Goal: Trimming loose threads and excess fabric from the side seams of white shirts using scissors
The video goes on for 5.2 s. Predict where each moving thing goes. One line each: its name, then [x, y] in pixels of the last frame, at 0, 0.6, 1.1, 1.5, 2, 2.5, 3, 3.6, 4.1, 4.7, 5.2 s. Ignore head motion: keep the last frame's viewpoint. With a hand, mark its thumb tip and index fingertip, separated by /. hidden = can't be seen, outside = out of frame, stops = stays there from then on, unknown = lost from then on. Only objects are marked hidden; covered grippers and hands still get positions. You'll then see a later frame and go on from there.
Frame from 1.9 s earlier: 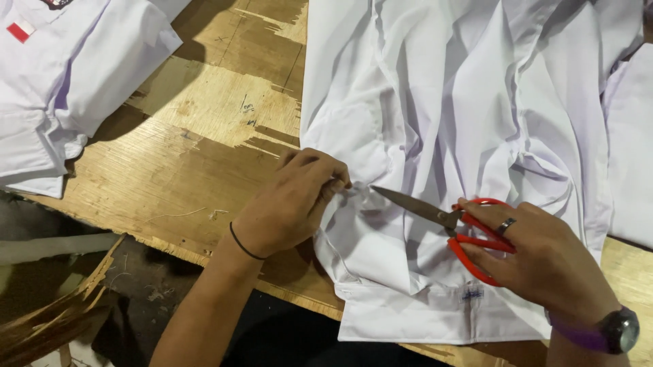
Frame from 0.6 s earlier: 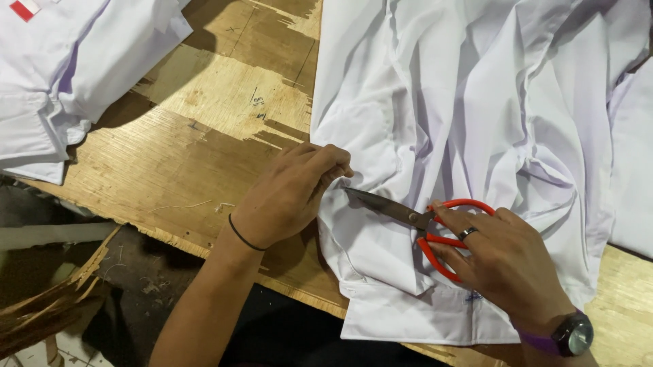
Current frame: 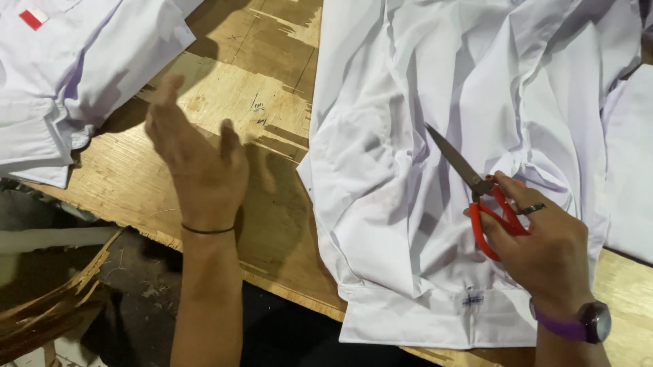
red-handled scissors: [480, 187] [488, 185] [532, 175] [583, 248] [530, 195] [509, 98] [507, 69] [489, 199] [533, 238] [524, 111] [534, 74]
white shirt, inside out: [464, 148] [460, 148] [435, 153] [398, 165] [382, 163] [374, 141] [353, 139] [367, 154] [376, 163] [382, 144] [381, 123]
left hand: [226, 125]/[189, 81] [387, 189]/[384, 117] [340, 184]/[314, 112] [297, 153]/[275, 105] [222, 81]/[212, 72] [184, 117]/[163, 93] [122, 218]/[118, 222] [247, 95]/[225, 85] [214, 105]/[199, 83] [344, 50]/[341, 19] outside
right hand: [480, 212]/[498, 177] [492, 210]/[498, 168] [535, 200]/[552, 160] [559, 269]/[574, 244] [518, 225]/[540, 185] [508, 133]/[519, 90] [515, 98]/[515, 59] [489, 230]/[492, 191] [536, 264]/[536, 223] [510, 136]/[533, 102] [525, 104]/[539, 64]

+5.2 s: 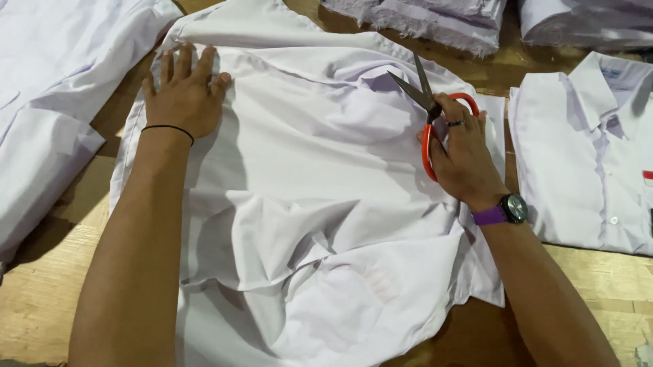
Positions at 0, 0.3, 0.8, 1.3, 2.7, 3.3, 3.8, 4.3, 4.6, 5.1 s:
red-handled scissors: [433, 108] [486, 101] [470, 149] [471, 147] [465, 154] [466, 153] [467, 154] [454, 195] [435, 254] [455, 289]
white shirt, inside out: [311, 178] [314, 174] [318, 180] [308, 185] [308, 185] [308, 185] [308, 185] [308, 191] [307, 196] [306, 200]
left hand: [223, 74]/[207, 48] [308, 126]/[331, 114] [378, 159]/[377, 156] [225, 313]/[228, 307] outside unknown
right hand: [433, 135]/[434, 98] [467, 126]/[480, 94] [449, 171]/[475, 138] [459, 176]/[473, 139] [455, 173]/[460, 149] [449, 174]/[470, 143] [455, 174]/[466, 146] [441, 223]/[450, 218] [456, 283]/[436, 243] [476, 318]/[461, 266]

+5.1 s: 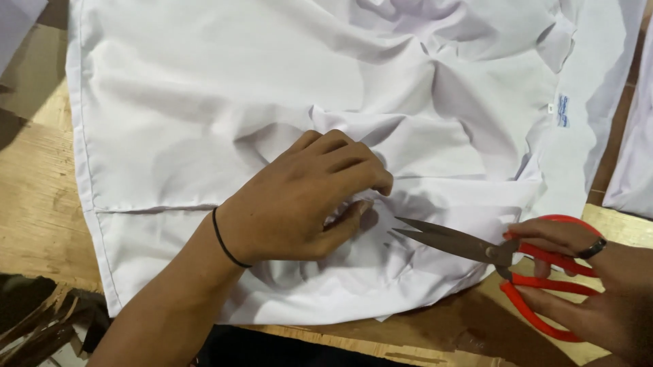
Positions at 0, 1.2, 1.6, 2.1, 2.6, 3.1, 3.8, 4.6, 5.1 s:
red-handled scissors: [497, 254] [480, 234] [473, 235] [460, 230] [461, 229] [476, 218] [471, 237] [496, 178] [493, 172]
left hand: [365, 206]/[380, 197] [350, 191]/[367, 198] [371, 197]/[370, 201] [373, 200]/[376, 208] [377, 201]/[378, 206] [364, 184]/[366, 179] [219, 100]/[232, 99] [336, 225]/[326, 195] [219, 186]/[216, 182]
right hand: [516, 290]/[513, 230] [503, 270]/[500, 213] [493, 270]/[494, 213] [485, 268]/[481, 214] [483, 267]/[480, 215] [498, 257]/[502, 203] [492, 278]/[484, 215] [506, 226]/[520, 165] [500, 217]/[521, 146]

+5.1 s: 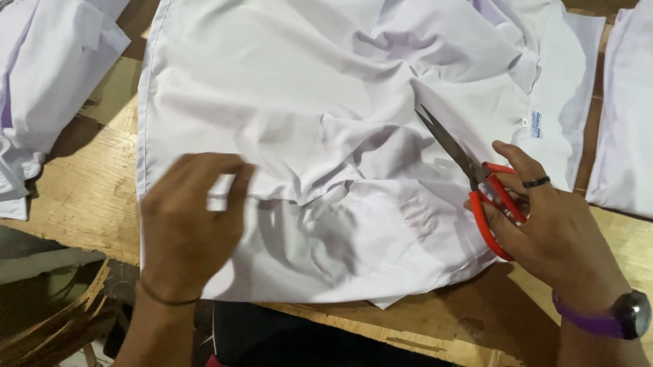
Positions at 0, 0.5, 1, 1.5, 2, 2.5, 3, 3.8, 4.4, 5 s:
red-handled scissors: [477, 173] [501, 159] [498, 164] stops
white shirt, inside out: [347, 127] [347, 127] [341, 125] [334, 132] [330, 139] [339, 134] [348, 117] [349, 112] [359, 93] [360, 88]
left hand: [245, 169]/[243, 166] [82, 219]/[33, 209] [208, 291]/[158, 240] [116, 302]/[73, 296] [98, 326]/[52, 318] [183, 334]/[166, 303] [191, 304]/[189, 295] [219, 328]/[208, 291] [274, 344]/[276, 309] [255, 313]/[248, 300]
right hand: [482, 207]/[496, 147] [506, 193]/[527, 138] [508, 195]/[524, 158] [400, 248]/[395, 230] [402, 313]/[382, 275] [409, 300]/[399, 283] [426, 261]/[424, 255] [444, 241]/[422, 229] [445, 225]/[424, 210] [441, 214]/[424, 198]

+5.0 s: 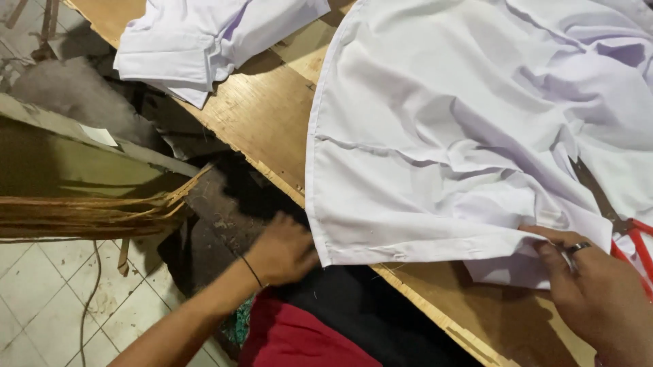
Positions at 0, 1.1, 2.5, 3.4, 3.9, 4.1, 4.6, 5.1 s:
white shirt, inside out: [485, 117] [485, 129] [501, 99] [519, 100] [520, 115] [526, 107] [525, 114] [528, 103]
left hand: [322, 262]/[318, 249] [338, 257]/[330, 244] [330, 149]/[320, 97] [472, 7]/[493, 1] unknown
right hand: [545, 242]/[529, 225] [465, 269]/[458, 250] [580, 216]/[613, 189] [617, 215]/[612, 204] [609, 209]/[593, 206] [601, 209]/[592, 200] [582, 217]/[583, 204] [583, 230]/[564, 214]

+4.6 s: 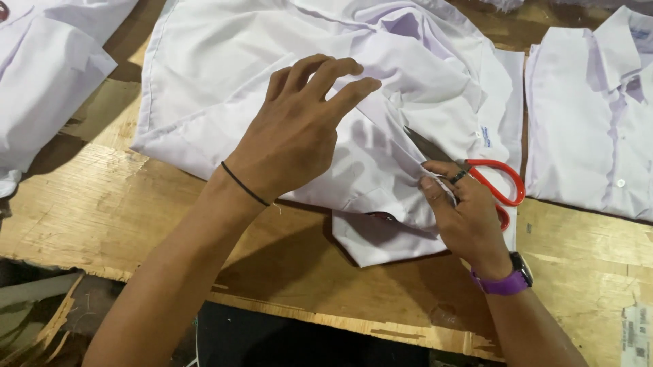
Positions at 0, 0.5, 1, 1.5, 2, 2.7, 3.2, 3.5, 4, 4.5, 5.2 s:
white shirt, inside out: [342, 112] [338, 103] [337, 109] [306, 160] [313, 129] [320, 130] [333, 124] [335, 128] [339, 134] [340, 136] [328, 139]
left hand: [310, 117]/[372, 85] [356, 161]/[392, 134] [271, 203]/[276, 203] [196, 254]/[171, 219] [201, 163]/[181, 118] [282, 204]/[285, 176] [320, 172]/[318, 176] [306, 164]/[316, 166] [315, 172]/[314, 179] [319, 175]/[319, 177] [81, 248]/[39, 219]
right hand: [427, 182]/[424, 168] [430, 193]/[416, 182] [412, 272]/[399, 242] [392, 219]/[381, 194] [372, 214]/[393, 155] [374, 229]/[387, 162] [375, 225]/[388, 161] [376, 227]/[389, 163] [377, 227]/[389, 164] [377, 227]/[389, 163] [486, 184]/[493, 157]

